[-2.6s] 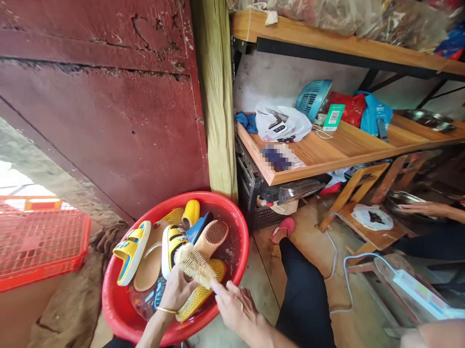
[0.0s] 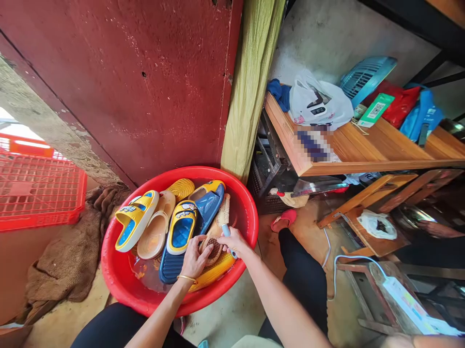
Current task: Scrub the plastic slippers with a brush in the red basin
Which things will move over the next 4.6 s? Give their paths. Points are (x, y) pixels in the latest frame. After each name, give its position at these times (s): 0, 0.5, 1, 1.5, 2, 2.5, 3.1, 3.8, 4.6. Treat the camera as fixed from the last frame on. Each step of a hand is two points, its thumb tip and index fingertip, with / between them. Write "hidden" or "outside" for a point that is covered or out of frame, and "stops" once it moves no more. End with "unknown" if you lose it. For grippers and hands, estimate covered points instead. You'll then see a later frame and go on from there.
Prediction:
scrub brush with blue handle: (225, 218) (225, 221) (225, 221) (225, 220) (224, 222) (228, 222) (231, 231) stops
right hand: (217, 242)/(222, 237) (220, 250)/(222, 241) (219, 247)/(221, 241) (219, 248)/(221, 242) (218, 246)/(221, 241) (215, 245)/(222, 240) stops

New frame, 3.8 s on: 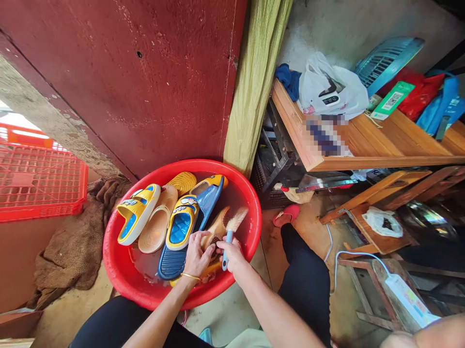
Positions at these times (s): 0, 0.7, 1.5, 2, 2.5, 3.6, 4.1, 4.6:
scrub brush with blue handle: (233, 228) (232, 229) (211, 234) (213, 228) (216, 221) (209, 232) (231, 216) (212, 255)
beige sandal with brown tread: (216, 233) (216, 231) (221, 225) (224, 228) (221, 229) (216, 218) (211, 223) (204, 219)
left hand: (212, 245)/(210, 236) (211, 245)/(210, 237) (203, 235)/(205, 233) (206, 237)/(208, 234) (204, 236)/(206, 234) (202, 233)/(204, 233) (198, 231)/(207, 227) (196, 230)/(201, 227)
right hand: (216, 242)/(224, 239) (217, 239)/(222, 239) (212, 258)/(214, 246) (220, 246)/(223, 242) (225, 243)/(227, 240) (235, 256)/(226, 237) (236, 238)/(232, 228) (226, 274)/(219, 258)

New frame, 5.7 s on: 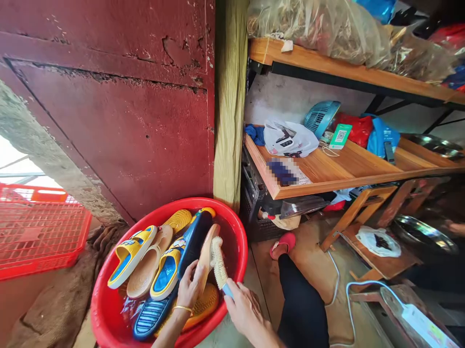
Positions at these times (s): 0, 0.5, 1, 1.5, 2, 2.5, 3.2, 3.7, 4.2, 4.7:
scrub brush with blue handle: (219, 266) (225, 260) (225, 263) (225, 261) (226, 260) (222, 256) (191, 246) (210, 235) (186, 260) (195, 286)
beige sandal with brown tread: (206, 255) (200, 245) (159, 253) (163, 239) stops
yellow slipper with yellow sole: (200, 306) (200, 306) (200, 306) (203, 298) (200, 291) (195, 273) (185, 252) (185, 252) (178, 260) (177, 246)
left hand: (202, 267)/(200, 263) (196, 272)/(184, 258) (137, 250)/(136, 248) (196, 321)/(202, 287) (196, 312)/(196, 281) (190, 292)/(191, 274) (186, 266)/(185, 250) (188, 267)/(189, 253) (179, 260)/(186, 254) (176, 253)/(171, 244)
right hand: (229, 298)/(223, 283) (232, 291)/(229, 275) (231, 291)/(227, 278) (232, 289)/(229, 277) (231, 287)/(229, 275) (226, 289)/(224, 272) (212, 268)/(204, 255) (219, 261)/(213, 248) (204, 290)/(196, 272) (211, 322)/(203, 300)

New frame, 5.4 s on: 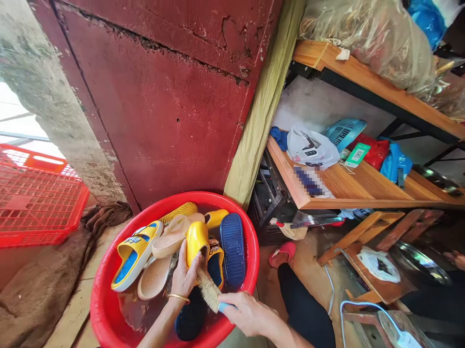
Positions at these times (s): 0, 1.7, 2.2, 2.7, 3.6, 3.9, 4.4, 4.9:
scrub brush with blue handle: (209, 291) (234, 260) (232, 259) (233, 261) (211, 237) (214, 231) (232, 217) (194, 244)
yellow slipper with yellow sole: (197, 246) hidden (161, 238) (149, 268) (173, 246) (176, 247) (219, 268) (219, 268)
yellow, blue and white slipper: (216, 263) (216, 263) (216, 263) (216, 263) (216, 263) (211, 269) (209, 259) (185, 238)
right hand: (226, 307)/(222, 319) (240, 280)/(237, 274) (241, 280)/(235, 273) (236, 285)/(236, 274) (224, 265)/(224, 242) (224, 256)/(219, 248) (223, 247)/(223, 237) (223, 259)/(217, 241)

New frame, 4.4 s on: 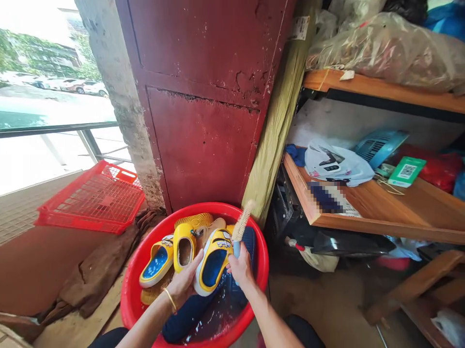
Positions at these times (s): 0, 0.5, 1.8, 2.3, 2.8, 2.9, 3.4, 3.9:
scrub brush with blue handle: (240, 227) (202, 245) (212, 262) (212, 263) (235, 254) (235, 253) (227, 265) (224, 251)
yellow, blue and white slipper: (213, 262) (196, 239) hidden (210, 231) (193, 233) (196, 223) stops
navy blue slipper: (187, 314) (187, 314) (187, 314) (187, 314) (187, 314) (187, 314) (204, 289) (208, 263)
left hand: (204, 253)/(212, 259) (204, 262)/(204, 251) unknown
right hand: (229, 256)/(230, 247) (226, 266)/(223, 248) (226, 301)/(224, 271) (217, 293)/(213, 270) (245, 280)/(242, 261) (244, 280)/(240, 260) (237, 293)/(233, 273) (234, 289)/(227, 270)

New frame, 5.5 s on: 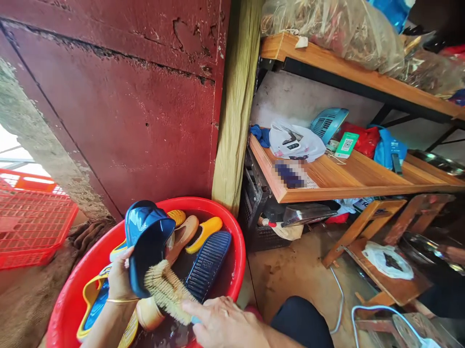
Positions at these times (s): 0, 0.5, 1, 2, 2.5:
scrub brush with blue handle: (171, 295) (186, 238) (227, 225) (190, 248) (207, 242)
navy blue slipper: (208, 266) (208, 266) (208, 266) (183, 280) (160, 268)
right hand: (199, 334)/(185, 307) (207, 271)/(198, 251) (232, 249)/(232, 232) (211, 280)/(203, 257) (217, 279)/(212, 255)

